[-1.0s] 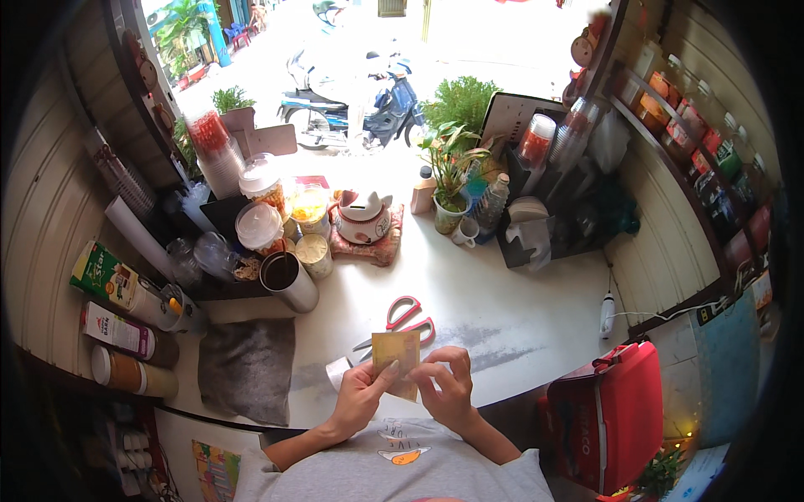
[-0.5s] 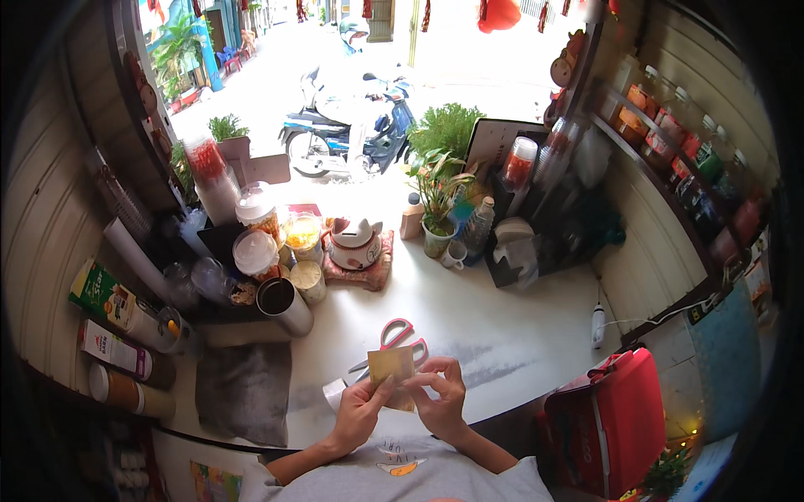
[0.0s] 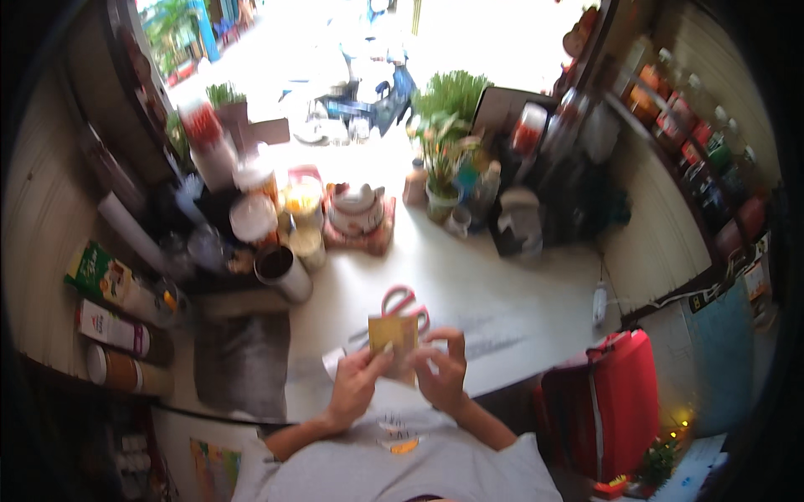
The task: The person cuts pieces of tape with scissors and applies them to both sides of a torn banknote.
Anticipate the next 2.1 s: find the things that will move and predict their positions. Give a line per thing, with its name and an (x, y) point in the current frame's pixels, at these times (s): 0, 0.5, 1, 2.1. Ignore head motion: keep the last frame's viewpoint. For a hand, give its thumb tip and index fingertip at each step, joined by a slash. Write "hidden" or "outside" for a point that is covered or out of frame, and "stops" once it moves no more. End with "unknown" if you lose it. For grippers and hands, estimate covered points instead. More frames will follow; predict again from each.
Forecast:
yellowish torn banknote: (393, 345) (398, 353) (402, 362) (382, 351)
right hand: (408, 359)/(410, 360) (404, 370)/(414, 370) (412, 394)/(424, 387) (409, 372)/(433, 321)

